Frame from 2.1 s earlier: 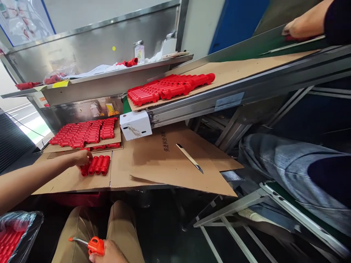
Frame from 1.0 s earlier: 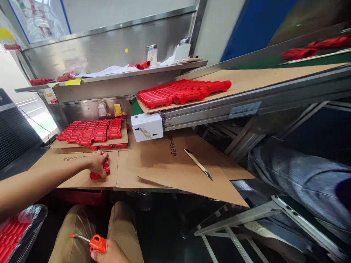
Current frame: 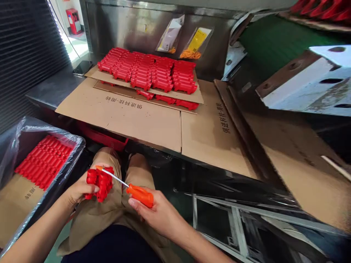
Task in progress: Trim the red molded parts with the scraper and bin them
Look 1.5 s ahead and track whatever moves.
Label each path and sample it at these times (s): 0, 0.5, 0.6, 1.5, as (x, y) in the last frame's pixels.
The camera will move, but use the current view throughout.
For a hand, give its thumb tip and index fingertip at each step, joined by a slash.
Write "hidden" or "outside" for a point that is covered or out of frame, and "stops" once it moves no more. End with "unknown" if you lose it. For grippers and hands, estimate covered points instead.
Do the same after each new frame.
orange-handled tool with metal shaft: (137, 194) (136, 192) (150, 195) (134, 208)
bunch of red molded parts: (99, 183) (115, 199) (112, 196) (90, 176)
single red molded part: hidden (123, 205) (132, 205) (123, 185)
left hand: (98, 190)/(107, 167) (118, 200)/(123, 186) (114, 193)/(122, 182) (96, 178)/(95, 162)
right hand: (128, 200)/(137, 210) (128, 201)/(132, 201) (138, 203)/(144, 207) (130, 212)/(139, 216)

